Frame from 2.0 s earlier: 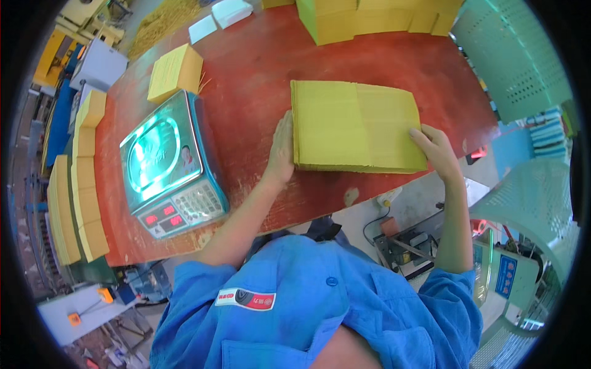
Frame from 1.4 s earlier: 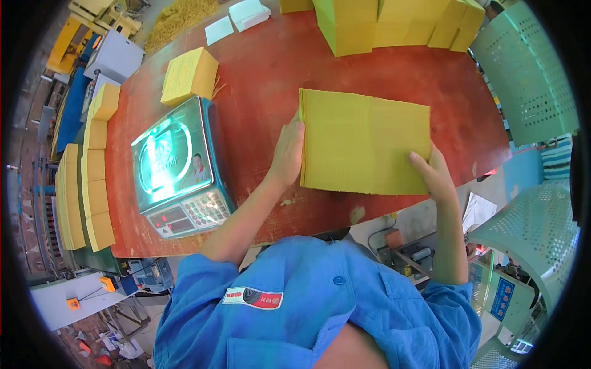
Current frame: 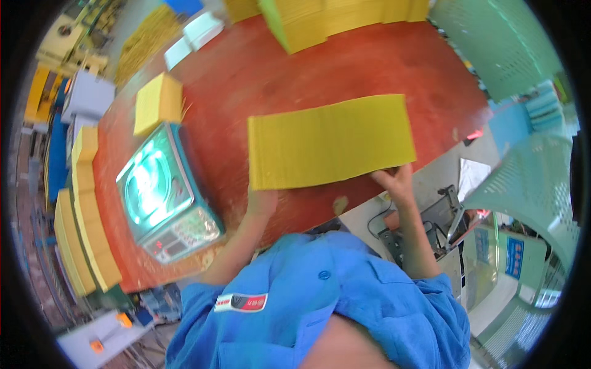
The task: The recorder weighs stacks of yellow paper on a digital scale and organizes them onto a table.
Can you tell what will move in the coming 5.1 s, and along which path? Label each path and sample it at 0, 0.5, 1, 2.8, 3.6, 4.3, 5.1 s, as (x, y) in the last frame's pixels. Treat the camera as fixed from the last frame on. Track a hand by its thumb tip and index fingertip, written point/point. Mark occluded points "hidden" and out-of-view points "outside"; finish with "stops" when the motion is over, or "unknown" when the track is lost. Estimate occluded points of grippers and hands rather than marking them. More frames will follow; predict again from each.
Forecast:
tall yellow paper stack: (331, 141) (345, 109) (344, 66) (460, 17) (417, 19) stops
yellow paper stack: hidden hidden hidden hidden (72, 174) (84, 143) (119, 186)
yellow paper stack: hidden hidden hidden hidden (64, 186) (75, 154) (87, 180)
left hand: (268, 168)/(271, 149) (279, 88)/(280, 68) (301, 47)/(303, 48) (461, 47)/(452, 33) (94, 254)/(97, 253) (73, 156)/(73, 154) (107, 163)/(105, 143)
right hand: (370, 172)/(382, 142) (394, 115)/(383, 104) (381, 80)/(365, 86) (425, 66)/(424, 60) (155, 283)/(145, 272) (151, 263)/(144, 248) (148, 259)/(140, 245)

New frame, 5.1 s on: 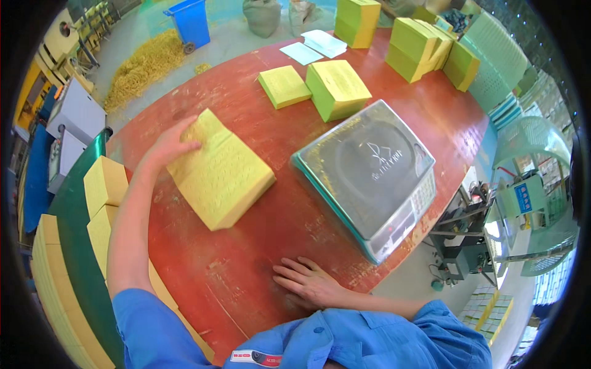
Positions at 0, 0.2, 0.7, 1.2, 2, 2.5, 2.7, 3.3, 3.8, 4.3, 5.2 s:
yellow paper stack: (234, 184) (257, 232) (279, 243) stops
yellow paper stack: (200, 148) (213, 192) (230, 202) stops
thin yellow paper stack: (284, 86) (284, 86) (277, 88) (254, 111) (235, 130) (241, 119) (284, 69) (329, 80) (332, 80) (416, 105) (451, 157)
medium yellow paper stack: (337, 89) (337, 89) (337, 89) (337, 89) (337, 89) (337, 89) (337, 89) (337, 89) (334, 97) (416, 116) (465, 160)
left hand: (195, 149)/(192, 119) (199, 196)/(193, 163) (268, 90)/(249, 85) (280, 90)/(256, 82) (232, 129)/(223, 132) (235, 118)/(230, 123) (269, 70)/(261, 71) (318, 75)/(312, 74) (326, 75)/(320, 82) (419, 97)/(412, 104) (446, 160)/(440, 142)
right hand: (291, 296)/(277, 278) (310, 291)/(294, 277) (457, 160)/(447, 154) (441, 152)/(435, 149) (436, 155)/(430, 149) (441, 144)/(435, 136) (412, 91)/(400, 85) (342, 73)/(336, 73) (352, 78)/(346, 86) (432, 120)/(424, 121) (480, 168)/(474, 164)

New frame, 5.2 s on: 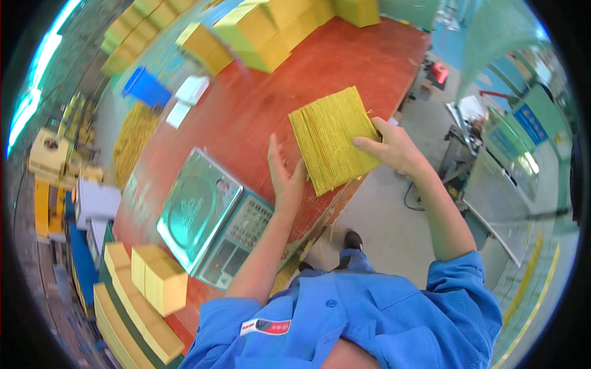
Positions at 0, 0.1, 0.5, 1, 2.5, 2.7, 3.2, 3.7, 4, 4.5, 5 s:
yellow paper stack: (165, 286) (165, 286) (165, 286) (165, 286) (165, 286) (165, 286) (165, 286) (165, 285) (186, 301) (205, 315) (201, 321)
thin yellow paper stack: (309, 149) (301, 149) (292, 150) (286, 133) (151, 151) (157, 146) (153, 153) stops
medium yellow paper stack: (339, 139) (327, 140) (321, 140) (317, 122) (165, 158) (171, 154) (165, 159) stops
left hand: (296, 159)/(285, 140) (292, 161)/(281, 139) (286, 145)/(292, 142) (306, 167)/(282, 140) (147, 159)/(157, 153) (153, 154)/(164, 153) (142, 217)/(125, 218) (158, 281)/(144, 280) (194, 301)/(172, 291) (221, 329)/(193, 307) (207, 346)/(192, 319)
right hand: (358, 145)/(367, 134) (352, 143)/(363, 133) (336, 128)/(339, 126) (342, 154)/(342, 111) (177, 142)/(183, 153) (194, 149)/(196, 152) (324, 134)/(321, 135) (342, 251)/(338, 247) (273, 314)/(270, 308) (242, 320)/(238, 317) (234, 339)/(215, 318)

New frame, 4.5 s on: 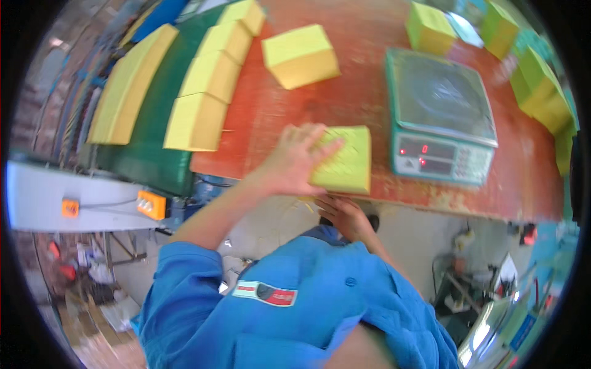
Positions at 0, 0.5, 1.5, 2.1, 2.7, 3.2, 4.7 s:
yellow paper stack: (337, 161) (332, 163) (456, 79) (457, 92) stops
yellow paper stack: (300, 57) (300, 57) (301, 56) (320, 150) (291, 177) (347, 141) (476, 73)
left hand: (321, 189)/(341, 141) (314, 195)/(314, 147) (307, 29)/(289, 23) (297, 147)/(273, 119) (271, 185)/(278, 172) (289, 156)/(312, 126) (445, 12)/(441, 20)
right hand: (337, 201)/(326, 191) (344, 217)/(353, 178) (464, 105)/(467, 76) (332, 148)/(336, 122) (303, 186)/(315, 155) (407, 169)/(396, 149) (497, 67)/(477, 59)

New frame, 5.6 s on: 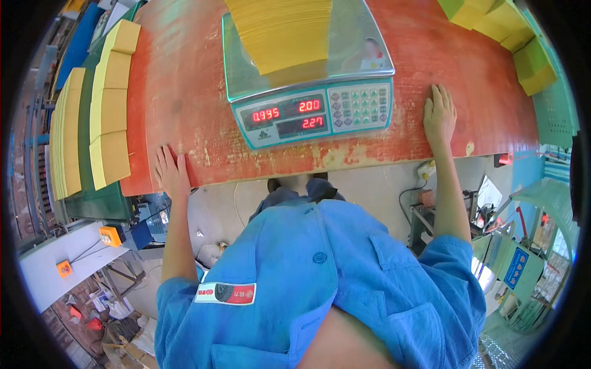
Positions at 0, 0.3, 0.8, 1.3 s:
left hand: (181, 158)/(164, 147) (181, 158)/(164, 148) (181, 157)/(165, 147) (108, 154)/(104, 149)
right hand: (429, 100)/(435, 87) (429, 100)/(434, 87) (432, 98)/(435, 86) (254, 158)/(244, 154)

